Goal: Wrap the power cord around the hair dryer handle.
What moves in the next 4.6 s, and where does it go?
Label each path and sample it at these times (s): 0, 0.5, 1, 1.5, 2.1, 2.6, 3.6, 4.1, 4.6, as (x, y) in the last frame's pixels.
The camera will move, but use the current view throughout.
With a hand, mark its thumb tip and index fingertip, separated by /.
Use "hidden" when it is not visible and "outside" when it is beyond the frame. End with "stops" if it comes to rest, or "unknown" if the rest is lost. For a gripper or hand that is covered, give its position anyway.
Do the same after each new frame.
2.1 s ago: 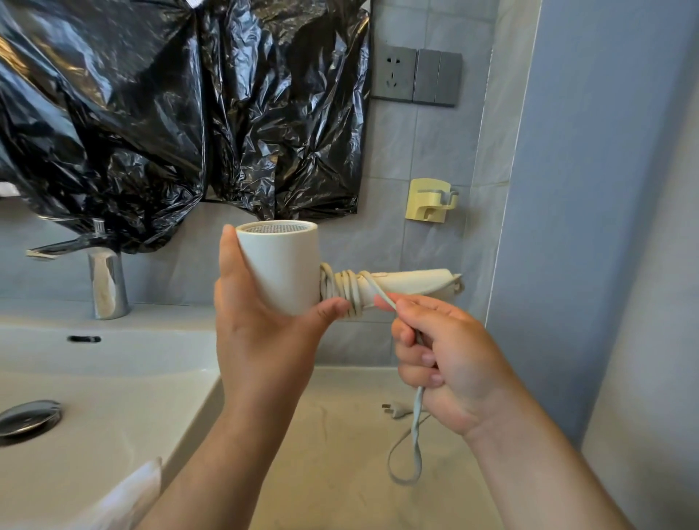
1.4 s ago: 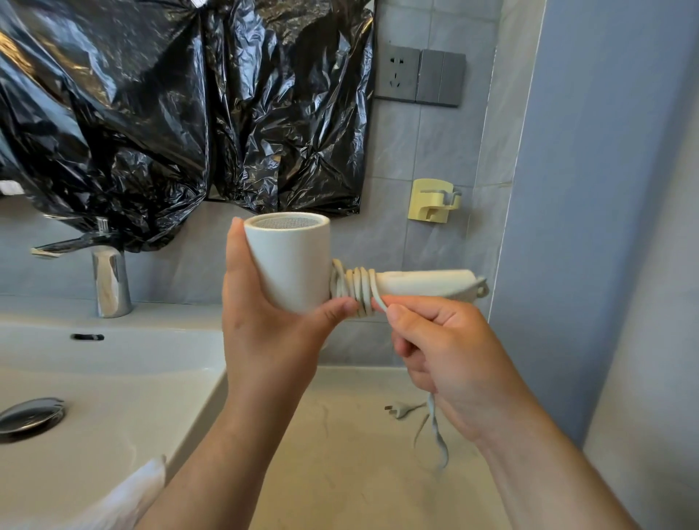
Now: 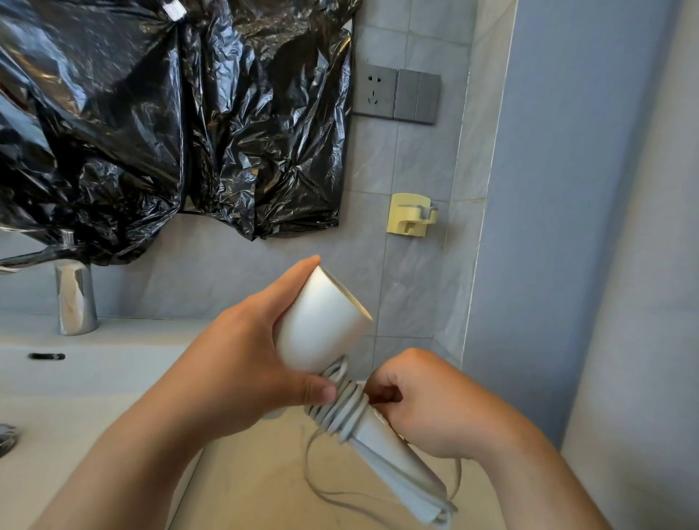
white hair dryer with power cord: (335, 388) (336, 346) (312, 308) (283, 281) (320, 344) (329, 390) (318, 305) (295, 286) (305, 298)
left hand: (340, 402)/(330, 249) (343, 380)/(326, 228) (329, 331)/(242, 204) (306, 285)/(183, 201) (309, 328)/(303, 264) (338, 394)/(332, 246) (335, 315)/(236, 202) (298, 274)/(182, 210) (291, 284)/(263, 244)
right hand: (364, 405)/(366, 428) (386, 353)/(378, 364) (370, 315)/(363, 331) (348, 317)/(339, 294) (379, 387)/(373, 367) (372, 422)/(359, 417) (393, 317)/(379, 331) (368, 302)/(364, 278) (354, 334)/(369, 368)

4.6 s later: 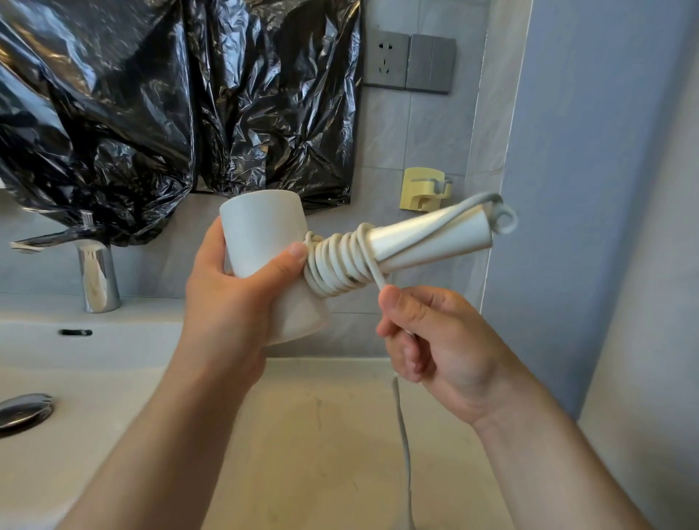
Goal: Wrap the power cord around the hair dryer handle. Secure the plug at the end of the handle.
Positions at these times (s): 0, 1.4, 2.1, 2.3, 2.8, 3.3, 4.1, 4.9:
white hair dryer with power cord: (319, 266) (331, 314) (295, 280) (289, 279) (315, 284) (338, 305) (388, 409) (428, 482)
left hand: (304, 252)/(275, 216) (342, 299)/(294, 190) (299, 261)/(210, 209) (281, 255)/(231, 232) (300, 270)/(277, 254) (320, 293)/(324, 289) (374, 326)/(377, 307) (367, 393)/(399, 394)
right hand: (368, 298)/(384, 333) (390, 316)/(384, 318) (366, 298)/(359, 278) (361, 294)/(352, 283) (393, 292)/(377, 281) (459, 271)/(410, 264) (415, 298)/(381, 319) (430, 369)/(409, 356)

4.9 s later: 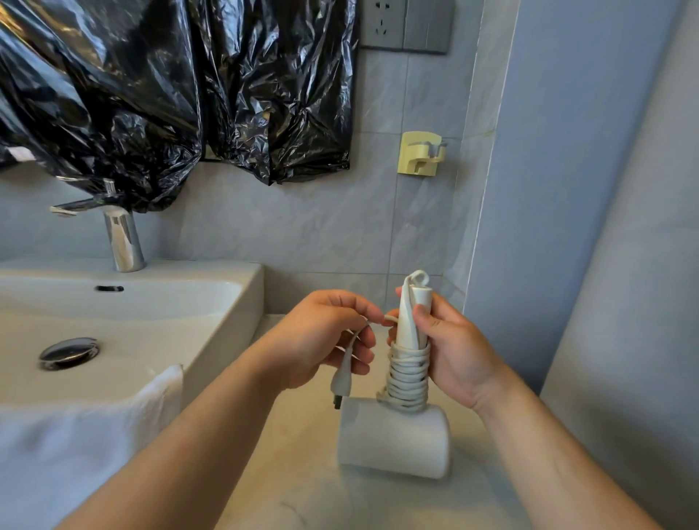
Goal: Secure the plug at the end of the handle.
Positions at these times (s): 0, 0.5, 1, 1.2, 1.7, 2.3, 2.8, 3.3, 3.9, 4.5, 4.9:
white hair dryer with power cord: (404, 393) (430, 426) (425, 438) (427, 439) (411, 430) (401, 423) (404, 430) (396, 427) (398, 430) (403, 434) (401, 439)
left hand: (357, 328)/(382, 326) (412, 404)/(419, 355) (422, 402)/(428, 362) (430, 402)/(436, 367) (417, 396)/(425, 348) (400, 375)/(397, 356) (416, 383)/(406, 365) (410, 381)/(411, 363) (400, 383)/(388, 367) (416, 422)/(389, 416) (403, 365)/(367, 389)
right hand: (409, 307)/(393, 299) (432, 352)/(425, 347) (431, 353)/(422, 352) (436, 347)/(431, 359) (426, 356)/(410, 352) (409, 354)/(401, 356) (407, 335)/(424, 333) (424, 334)/(424, 345) (421, 336)/(419, 341) (420, 331)/(417, 337) (417, 332)/(421, 341)

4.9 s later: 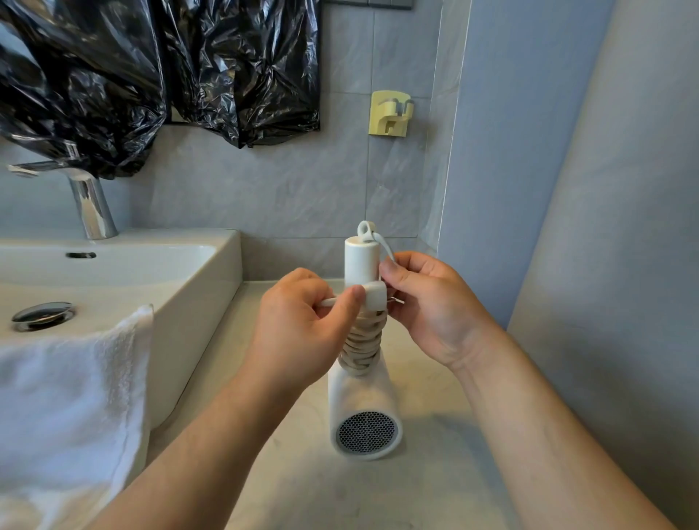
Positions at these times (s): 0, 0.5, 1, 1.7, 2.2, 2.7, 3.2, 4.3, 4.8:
white hair dryer with power cord: (362, 358) (351, 360) (342, 363) (337, 367) (335, 362) (336, 354) (340, 351) stops
left hand: (360, 288)/(331, 319) (353, 287)/(313, 312) (347, 284)/(306, 309) (340, 295)/(303, 317) (348, 295)/(312, 317) (357, 298)/(338, 289) (353, 298)/(342, 287) (347, 298)/(324, 299) (338, 289)/(339, 278)
right hand: (377, 265)/(380, 272) (360, 291)/(365, 274) (354, 292)/(353, 273) (345, 293)/(329, 271) (351, 291)/(343, 282) (352, 287)/(346, 273) (351, 287)/(348, 267) (354, 291)/(345, 262) (350, 280)/(348, 251)

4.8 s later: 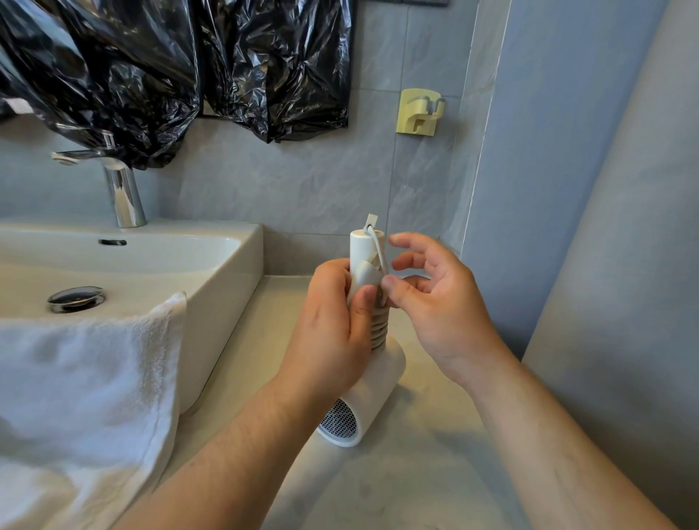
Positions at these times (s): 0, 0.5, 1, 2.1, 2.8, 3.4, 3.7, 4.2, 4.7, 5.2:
white hair dryer with power cord: (369, 344) (369, 348) (356, 352) (351, 362) (352, 366) (357, 371) (361, 377) stops
left hand: (369, 285)/(371, 274) (375, 285)/(369, 291) (372, 299)/(364, 268) (362, 278)/(368, 262) (361, 283)/(368, 259) (367, 287)/(375, 264) (371, 283)/(376, 270) (372, 284)/(382, 264) (369, 284)/(379, 274) (367, 282)/(376, 268)
right hand: (382, 277)/(382, 247) (355, 285)/(377, 273) (361, 297)/(382, 275) (366, 296)/(376, 275) (359, 291)/(365, 269) (367, 297)/(381, 277) (365, 301)/(382, 281) (368, 298)/(364, 266) (365, 294)/(362, 264) (371, 292)/(372, 268)

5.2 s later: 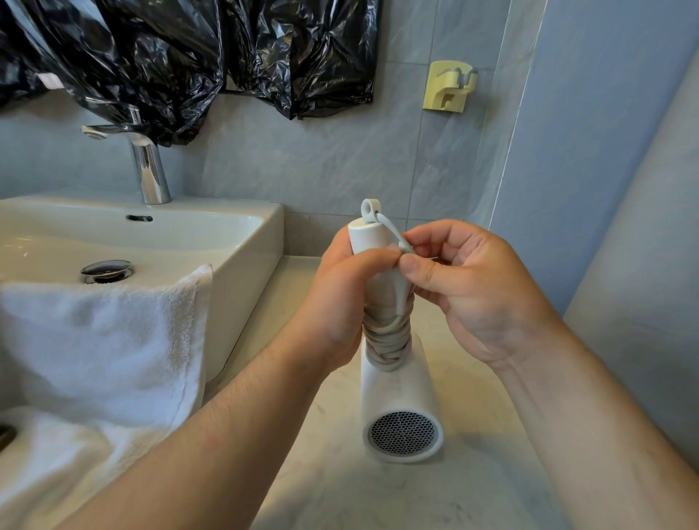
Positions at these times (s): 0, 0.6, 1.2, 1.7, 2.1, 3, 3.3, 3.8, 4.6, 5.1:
white hair dryer with power cord: (389, 350) (391, 339) (390, 343) (390, 350) (391, 352) (390, 354) (395, 356) (394, 357) (398, 361) (357, 302)
left hand: (395, 257)/(402, 245) (387, 263)/(388, 245) (389, 272)/(389, 245) (395, 270)/(398, 248) (393, 271)/(393, 263) (370, 269)/(364, 259) (370, 260)/(374, 257) (357, 263)/(363, 259) (383, 273)/(363, 266) (306, 249)/(286, 242)
right hand: (399, 267)/(401, 242) (392, 264)/(394, 260) (392, 260)/(406, 256) (397, 267)/(412, 253) (396, 260)/(404, 248) (395, 268)/(396, 257) (395, 271)/(396, 258) (415, 276)/(417, 271) (403, 295)/(389, 286) (411, 276)/(396, 304)

